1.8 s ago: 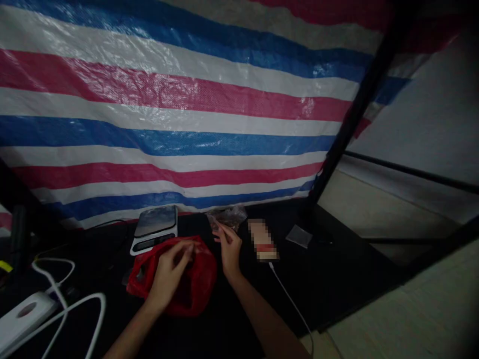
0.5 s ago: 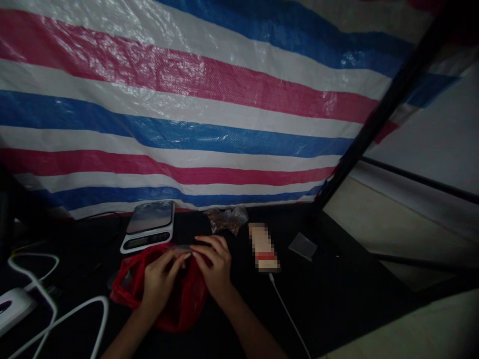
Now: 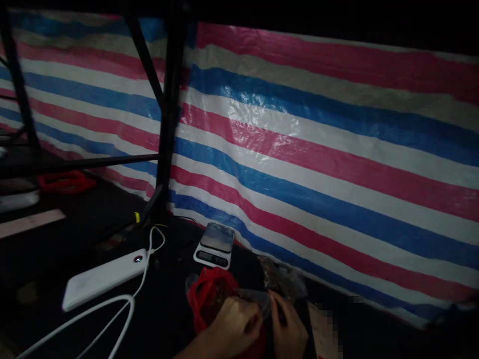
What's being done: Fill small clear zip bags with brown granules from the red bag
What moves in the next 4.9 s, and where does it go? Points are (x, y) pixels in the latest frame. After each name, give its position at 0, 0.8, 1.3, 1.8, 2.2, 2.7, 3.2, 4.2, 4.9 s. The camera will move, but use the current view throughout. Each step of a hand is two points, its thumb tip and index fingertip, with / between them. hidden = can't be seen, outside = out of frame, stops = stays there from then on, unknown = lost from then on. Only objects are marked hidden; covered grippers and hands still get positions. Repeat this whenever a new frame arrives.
small clear zip bag: (257, 301) (230, 280) (226, 304) (230, 306) (230, 305) (233, 298) (232, 298) (240, 289) (237, 291)
left hand: (254, 318)/(258, 320) (223, 261)/(227, 258) (229, 291)/(238, 284) (228, 292)/(236, 290) (228, 293)/(234, 289) (225, 294)/(226, 288) (225, 288)/(226, 287) (230, 302)/(228, 291) (227, 293)/(224, 296)
right hand: (273, 304)/(269, 294) (232, 293)/(234, 286) (241, 309)/(241, 289) (246, 300)/(241, 299) (244, 302)/(242, 292) (246, 301)/(243, 300) (244, 302)/(241, 299) (246, 300)/(244, 300) (239, 305)/(238, 307)

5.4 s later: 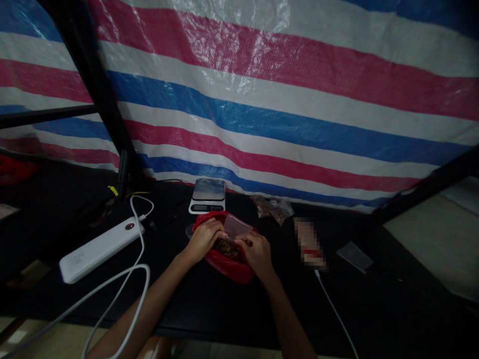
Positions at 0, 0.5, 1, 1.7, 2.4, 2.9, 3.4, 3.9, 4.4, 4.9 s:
small clear zip bag: (237, 228) (236, 223) (238, 226) (237, 226) (238, 225) (234, 233) (234, 231) (299, 234) (351, 259) (350, 256)
left hand: (226, 232)/(225, 237) (224, 229)/(226, 231) (226, 231)/(225, 233) (229, 233)/(227, 233) (229, 234)/(227, 236) (230, 239)/(230, 237) (231, 239)/(231, 237) (213, 212)/(221, 220) (190, 194)/(194, 197) (194, 196)/(199, 203)
right hand: (237, 239)/(235, 240) (242, 234)/(240, 234) (244, 234)/(240, 236) (241, 234)/(239, 235) (239, 236)/(237, 237) (235, 239)/(235, 236) (235, 239)/(236, 235) (299, 241)/(292, 244) (372, 259)/(413, 267) (285, 218)/(283, 209)

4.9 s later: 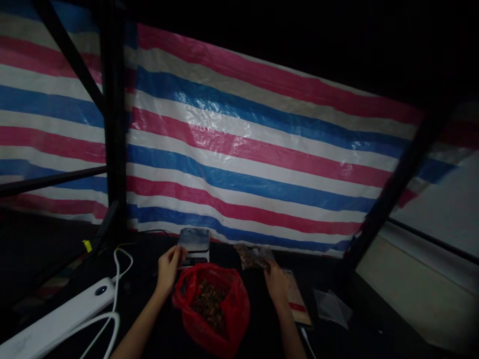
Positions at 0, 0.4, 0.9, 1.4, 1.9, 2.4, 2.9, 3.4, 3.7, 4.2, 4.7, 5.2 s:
small clear zip bag: (261, 257) (227, 253) (218, 267) (216, 269) (213, 267) (210, 267) (212, 261) (214, 268) (213, 269) (216, 267) (218, 270) (220, 273)
left hand: (181, 248)/(185, 256) (213, 265)/(215, 255) (212, 263)/(208, 269) (223, 281)/(220, 284) (221, 277)/(220, 282) (215, 281)/(215, 283) (217, 274)/(216, 276) (217, 281)/(217, 284) (215, 278)/(214, 281) (214, 281)/(211, 284) (216, 284)/(213, 287) (214, 305)/(213, 291)
right hand: (267, 268)/(264, 259) (240, 254)/(236, 249) (229, 269)/(232, 256) (221, 272)/(217, 266) (222, 270)/(217, 264) (218, 274)/(214, 269) (222, 270)/(218, 258) (220, 275)/(216, 272) (219, 276)/(215, 273) (219, 278)/(215, 274) (226, 271)/(223, 270) (229, 273)/(225, 268)

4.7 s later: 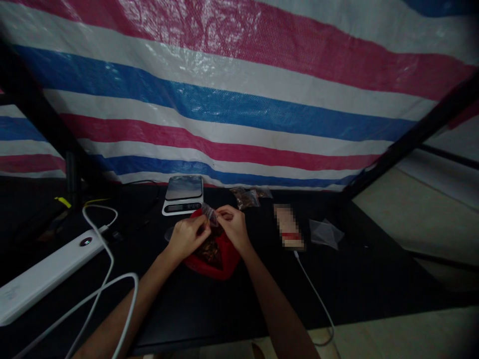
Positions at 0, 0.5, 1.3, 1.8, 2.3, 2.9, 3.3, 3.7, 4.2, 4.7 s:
small clear zip bag: (210, 214) (212, 216) (210, 207) (207, 213) (208, 217) (206, 228) stops
left hand: (207, 226)/(206, 228) (205, 245)/(205, 233) (173, 219)/(177, 204) (198, 227)/(201, 223) (205, 215)/(205, 204) (208, 225)/(209, 212) (208, 226)/(208, 213) (203, 221)/(207, 213) (200, 219)/(207, 216) (199, 219)/(201, 221)
right hand: (218, 215)/(215, 214) (222, 215)/(217, 211) (221, 214)/(222, 210) (217, 216)/(218, 212) (226, 235)/(221, 230) (236, 241)/(231, 240) (248, 238)/(236, 237) (266, 245)/(244, 241) (216, 226)/(212, 223) (222, 221)/(216, 220)

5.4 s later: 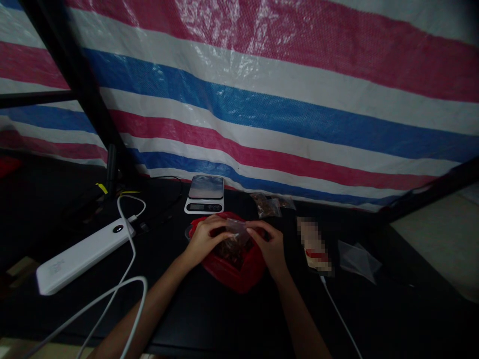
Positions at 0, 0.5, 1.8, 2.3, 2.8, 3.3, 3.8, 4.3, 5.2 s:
small clear zip bag: (237, 236) (236, 232) (235, 218) (237, 221) (237, 220) (236, 221) (236, 218) (236, 213) (237, 212)
left hand: (233, 235)/(234, 226) (231, 233)/(232, 228) (228, 230)/(227, 230) stops
right hand: (249, 229)/(246, 225) (242, 234)/(241, 229) (244, 231)/(241, 230) (249, 230)/(246, 228) (244, 231)/(244, 234) stops

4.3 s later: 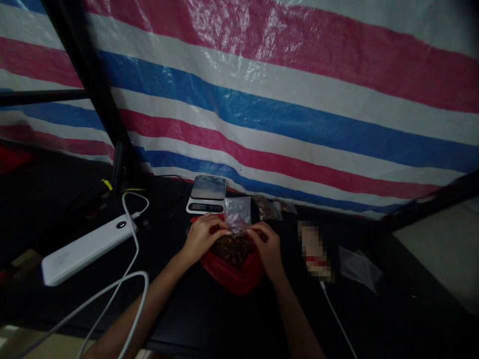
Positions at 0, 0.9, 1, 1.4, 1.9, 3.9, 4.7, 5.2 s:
small clear zip bag: (237, 214) (238, 213) (238, 213) (241, 214) (240, 216) hidden (366, 284) (366, 284)
small clear zip bag of granules: (269, 208) (269, 208) (269, 208) (269, 208) (269, 208) (269, 208) (269, 208) (290, 226)
left hand: (229, 230)/(226, 231) (229, 228)/(227, 230) (231, 230)/(228, 230) (232, 232)/(232, 231) (231, 234)/(229, 236) (171, 203)/(180, 203) (170, 220)/(180, 218) (250, 302)/(247, 257)
right hand: (248, 230)/(247, 232) (246, 231)/(246, 234) (247, 230)/(247, 232) (244, 233)/(243, 232) (242, 237)/(243, 240) unknown

